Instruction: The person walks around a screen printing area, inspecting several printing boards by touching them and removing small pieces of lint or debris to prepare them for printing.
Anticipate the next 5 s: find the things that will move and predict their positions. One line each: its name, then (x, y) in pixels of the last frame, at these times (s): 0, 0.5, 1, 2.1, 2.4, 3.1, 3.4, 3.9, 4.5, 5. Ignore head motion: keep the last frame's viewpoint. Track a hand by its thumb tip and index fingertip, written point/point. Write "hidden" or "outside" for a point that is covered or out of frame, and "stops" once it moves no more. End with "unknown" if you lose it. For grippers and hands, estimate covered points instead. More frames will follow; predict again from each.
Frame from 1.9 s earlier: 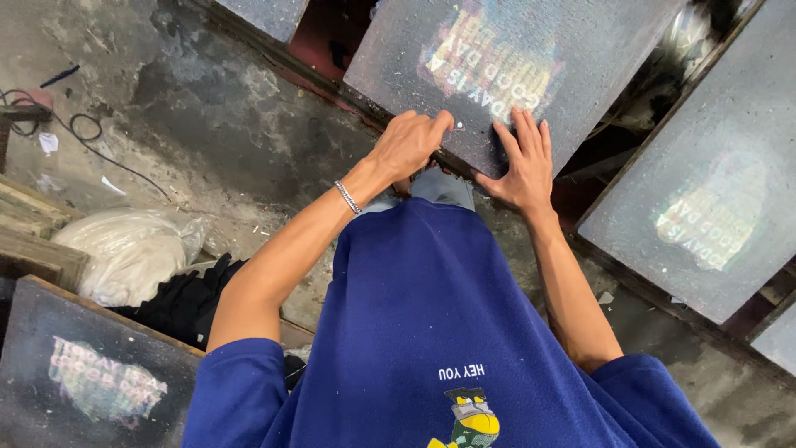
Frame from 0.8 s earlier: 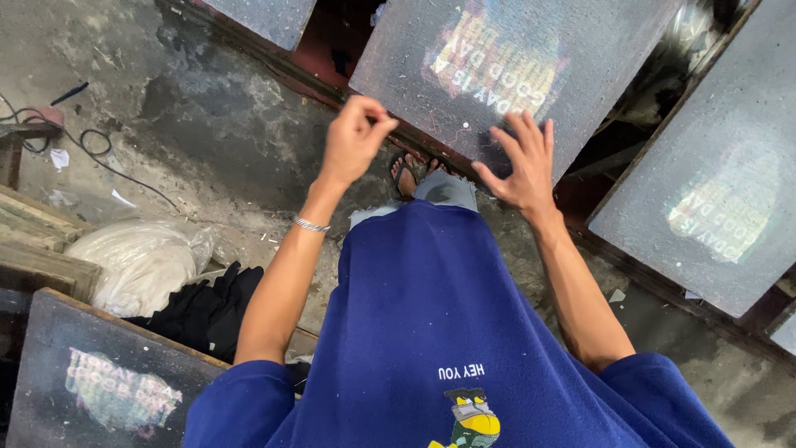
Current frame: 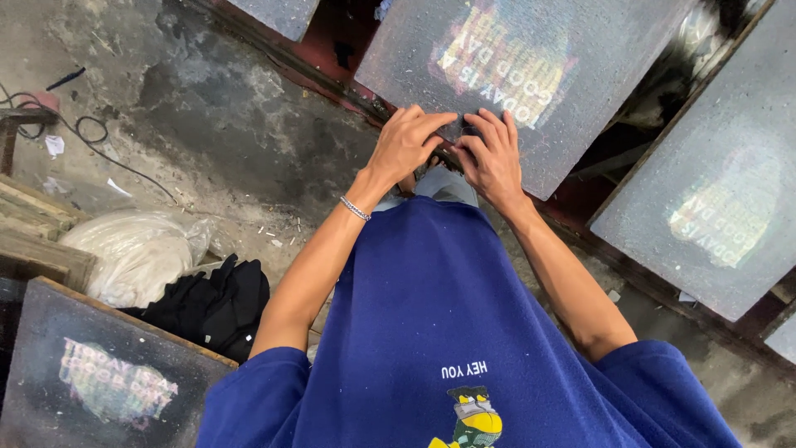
thin pinkish thread of lint: hidden hidden hidden (461, 135) (461, 135) (443, 136) (442, 135) (439, 119) (423, 97) hidden
left hand: (439, 136)/(453, 117) (440, 136)/(446, 130) (434, 143)/(432, 134) (439, 133)/(446, 117) (436, 132)/(439, 129) (439, 131)/(434, 131) (438, 133)/(430, 133) (436, 130)/(433, 136) (423, 97)/(423, 102) (318, 173)/(318, 170)
right hand: (452, 146)/(460, 143) (455, 145)/(462, 130) (453, 143)/(462, 135) (451, 144)/(467, 138) (453, 142)/(474, 127) (452, 144)/(472, 127) (453, 144)/(471, 127) (453, 145)/(472, 127) (465, 136)/(465, 127) (476, 133)/(481, 131)

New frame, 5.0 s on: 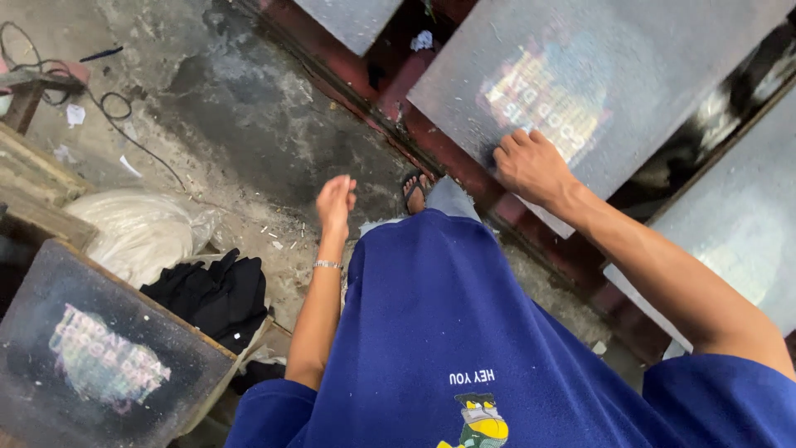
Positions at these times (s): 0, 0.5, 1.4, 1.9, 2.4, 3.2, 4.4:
left hand: (347, 180)/(347, 178) (341, 239)/(334, 236) outside outside outside outside outside
right hand: (507, 166)/(511, 164) (501, 158)/(513, 154) outside outside outside stops

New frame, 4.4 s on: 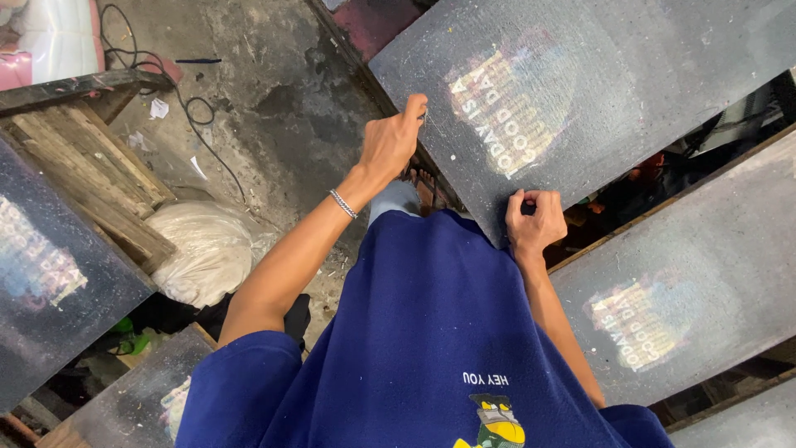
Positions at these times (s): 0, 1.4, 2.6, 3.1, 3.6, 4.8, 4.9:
thin pale thread of lint: (423, 116) (425, 117) (432, 130) (428, 127) hidden (439, 121) hidden
left hand: (419, 121)/(423, 105) (417, 117)/(413, 109) (429, 141)/(422, 142) (428, 125)/(429, 133) (407, 96)/(404, 108) (439, 123)/(425, 131) (442, 119)/(427, 131)

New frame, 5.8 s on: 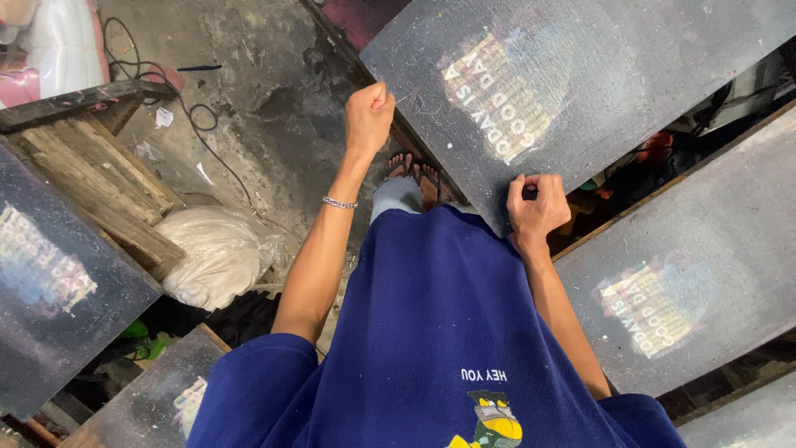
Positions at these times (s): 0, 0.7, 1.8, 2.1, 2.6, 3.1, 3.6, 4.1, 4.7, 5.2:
left hand: (387, 99)/(368, 109) (410, 100)/(390, 124) (319, 117)/(332, 125) (291, 151)/(287, 155) (242, 149)/(225, 142) (145, 3)/outside outside outside outside outside
right hand: (527, 175)/(527, 187) (522, 174)/(524, 187) (523, 175)/(524, 188) (500, 171)/(504, 173) (353, 35)/(363, 17) outside outside outside outside outside

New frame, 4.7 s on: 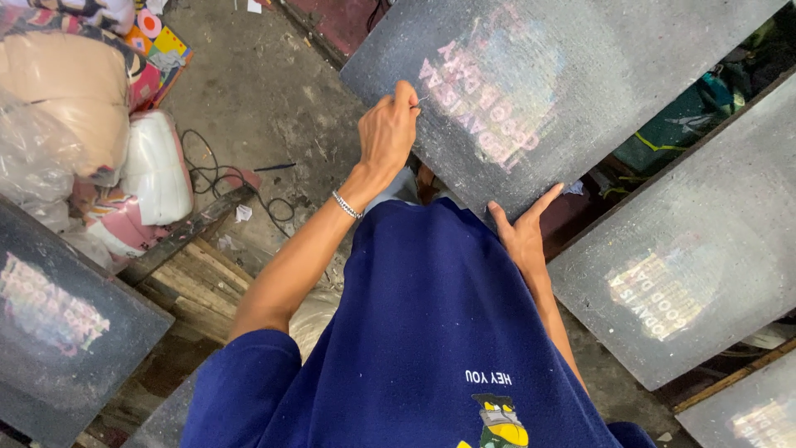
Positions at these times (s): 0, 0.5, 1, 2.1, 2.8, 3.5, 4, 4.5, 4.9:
left hand: (416, 110)/(410, 106) (408, 101)/(420, 84) (418, 94)/(419, 105) (411, 99)/(413, 101) (408, 116)/(421, 100) (406, 127)/(395, 114) (294, 125)/(279, 127) (246, 198)/(253, 197) (222, 178)/(215, 180)
right hand: (488, 201)/(561, 181) (493, 201)/(563, 184) (493, 202)/(562, 185) (494, 203)/(564, 185) (488, 202)/(560, 183) (505, 180)/(551, 165) (374, 106)/(412, 57) (296, 89)/(305, 27) (211, 26)/(219, 25)

